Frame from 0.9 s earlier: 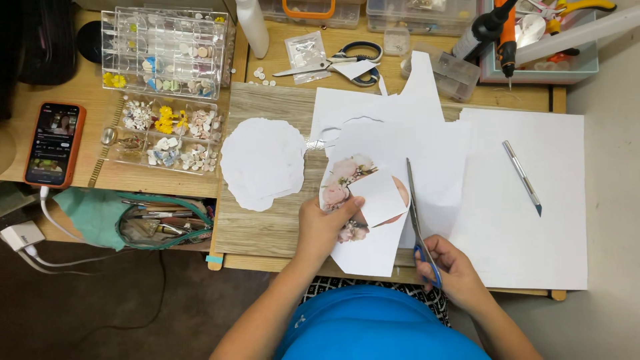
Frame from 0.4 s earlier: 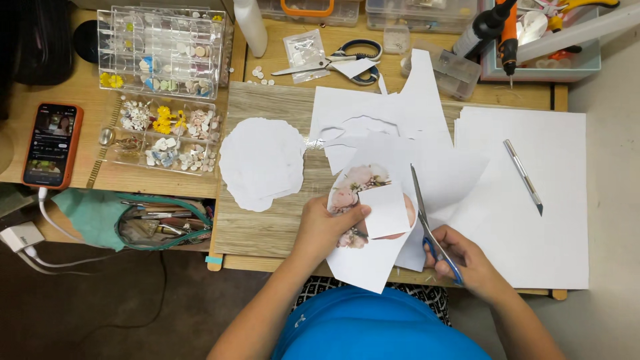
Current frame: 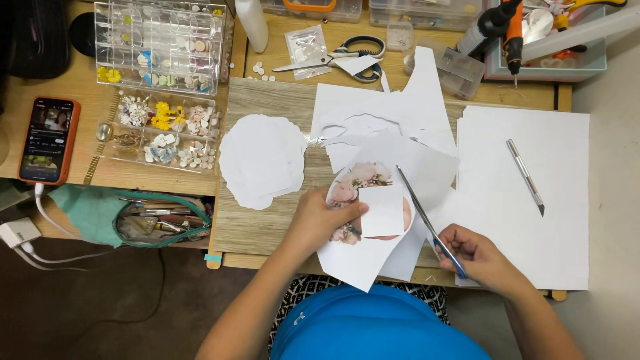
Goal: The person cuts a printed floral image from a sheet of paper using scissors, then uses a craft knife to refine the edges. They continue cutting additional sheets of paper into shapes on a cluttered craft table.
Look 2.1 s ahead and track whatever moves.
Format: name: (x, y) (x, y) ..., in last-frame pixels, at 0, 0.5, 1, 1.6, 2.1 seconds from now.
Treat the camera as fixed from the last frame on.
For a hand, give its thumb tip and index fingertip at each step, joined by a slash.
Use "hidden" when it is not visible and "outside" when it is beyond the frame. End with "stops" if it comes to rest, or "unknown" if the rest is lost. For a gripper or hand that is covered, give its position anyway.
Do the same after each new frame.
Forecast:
blue-handled scissors: (435, 234) (435, 220) (441, 219) (445, 216) (444, 214)
paper sheet with floral print: (381, 211) (395, 219) (390, 215) (387, 221) (384, 220)
left hand: (365, 208)/(357, 224) (388, 227)/(373, 227) (375, 212)/(360, 210) (373, 218)/(365, 216) (370, 217)/(363, 214)
right hand: (439, 264)/(440, 254) (440, 251)/(434, 232) (442, 246)/(446, 233) (455, 246)/(453, 229) (454, 241)/(458, 231)

